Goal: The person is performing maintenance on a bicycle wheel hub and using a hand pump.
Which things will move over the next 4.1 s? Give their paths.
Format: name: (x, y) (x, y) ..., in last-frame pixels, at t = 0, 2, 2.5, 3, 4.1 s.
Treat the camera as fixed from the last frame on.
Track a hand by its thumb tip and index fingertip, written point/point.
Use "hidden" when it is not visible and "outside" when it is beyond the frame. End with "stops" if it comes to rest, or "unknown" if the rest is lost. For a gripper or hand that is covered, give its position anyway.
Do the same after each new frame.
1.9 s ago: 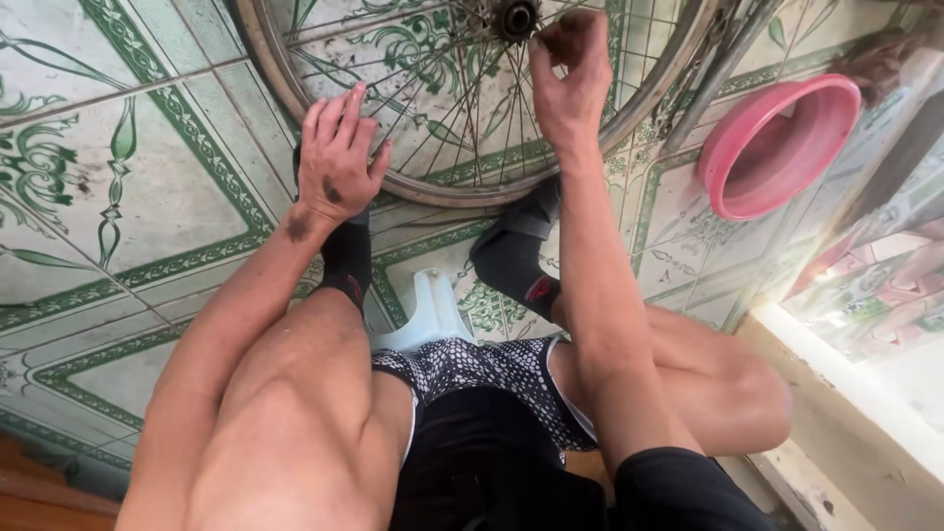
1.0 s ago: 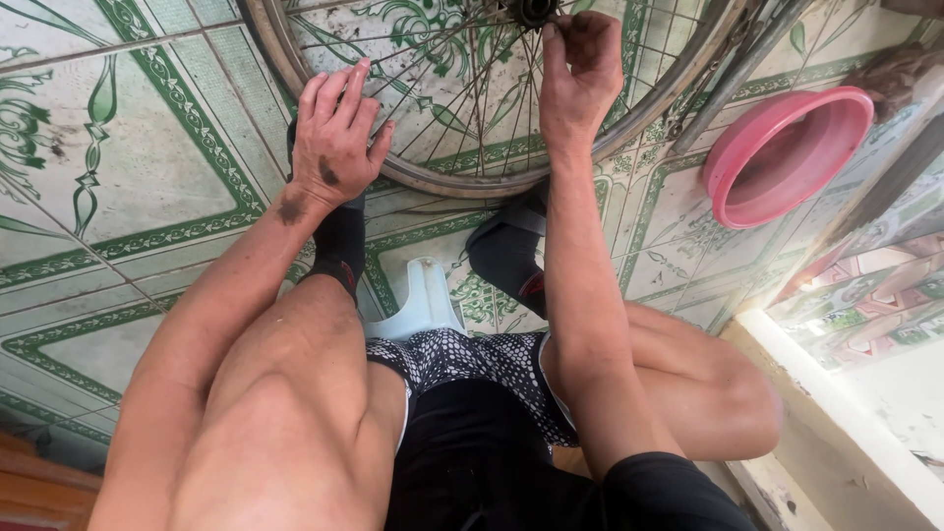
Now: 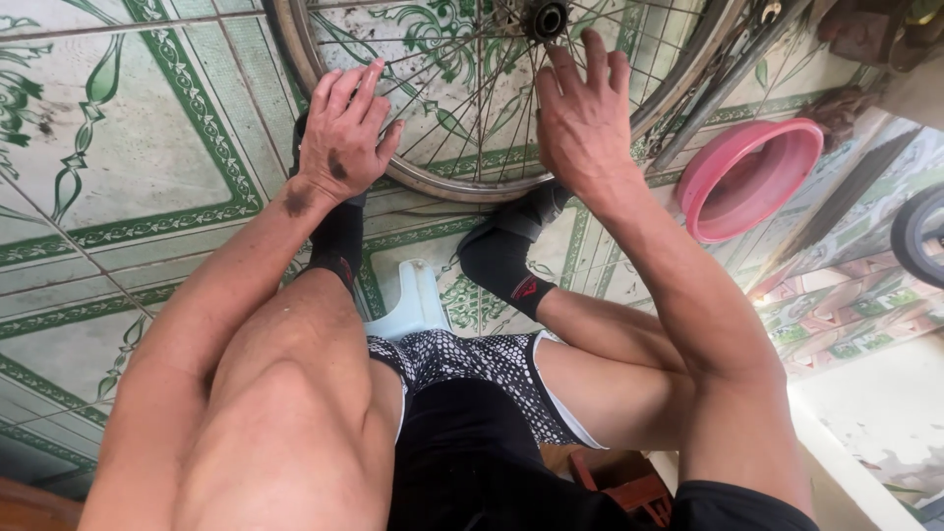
left hand: (398, 124)/(382, 105) (129, 49)/(93, 44) (132, 53)/(100, 50) (141, 53)/(109, 40) (152, 41)/(120, 21)
right hand: (554, 108)/(552, 75) outside unknown

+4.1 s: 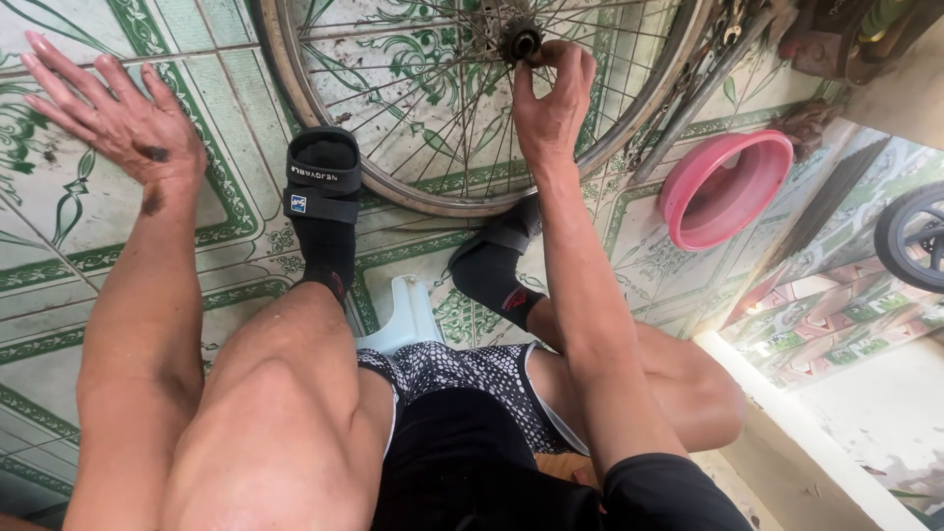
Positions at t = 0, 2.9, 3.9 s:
left hand: (146, 93)/(116, 75) (162, 79)/(131, 64) (135, 75)/(112, 58)

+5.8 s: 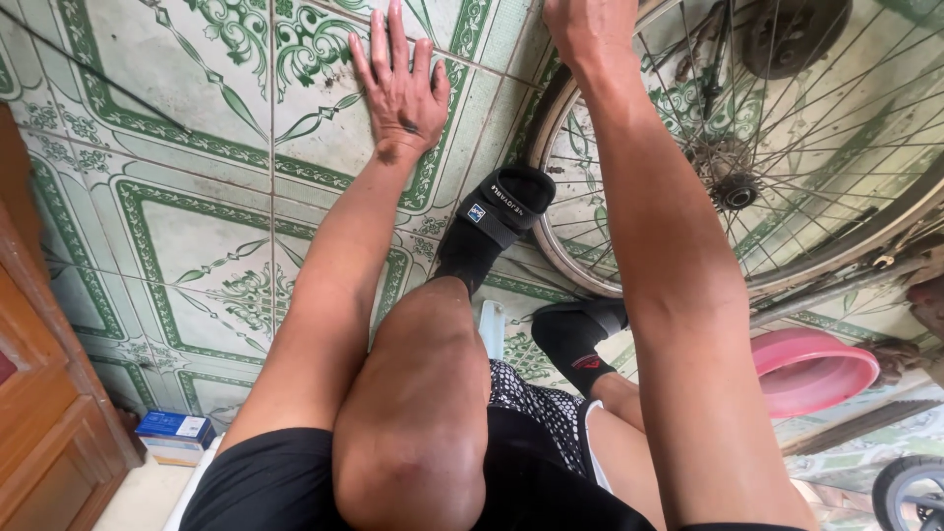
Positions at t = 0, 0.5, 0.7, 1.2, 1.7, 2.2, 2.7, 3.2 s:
left hand: (438, 60)/(420, 40) (441, 53)/(420, 33) (398, 30)/outside (520, 81)/(581, 138) (338, 73)/(393, 112) (439, 36)/(476, 72) (437, 37)/(479, 68) (426, 11)/(488, 34)

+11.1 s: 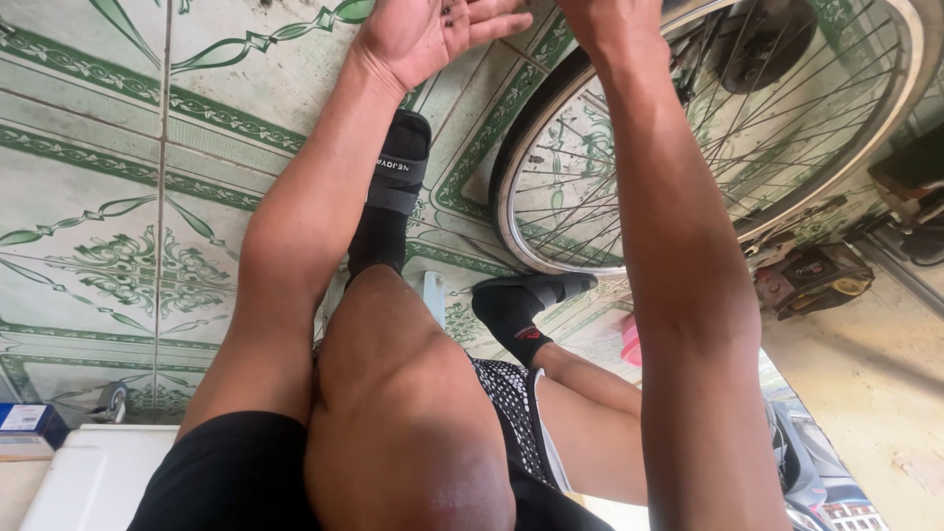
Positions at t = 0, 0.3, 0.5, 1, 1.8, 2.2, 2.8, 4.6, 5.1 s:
small dark ball bearings: hidden hidden (469, 16) (472, 22) (477, 31) hidden hidden (436, 46) (440, 28)

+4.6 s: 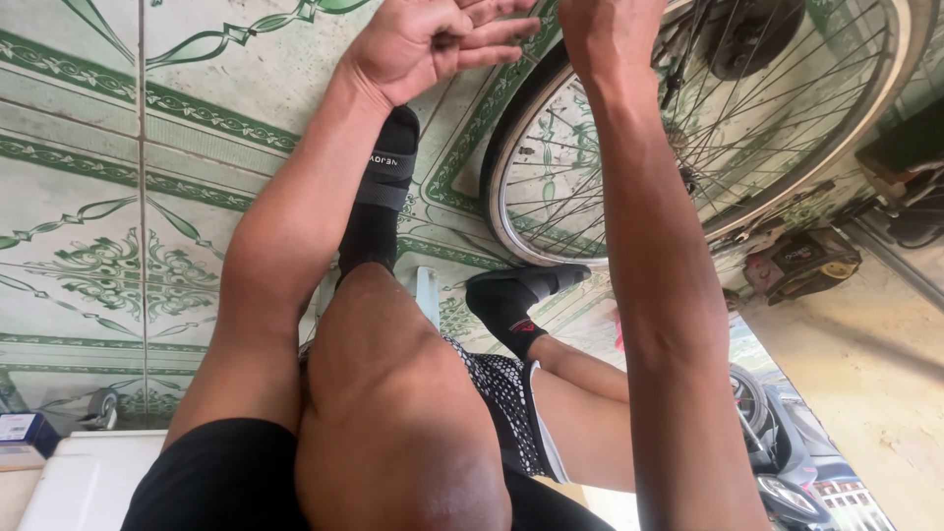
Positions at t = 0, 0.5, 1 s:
small dark ball bearings: (440, 41) (443, 25) (446, 11)

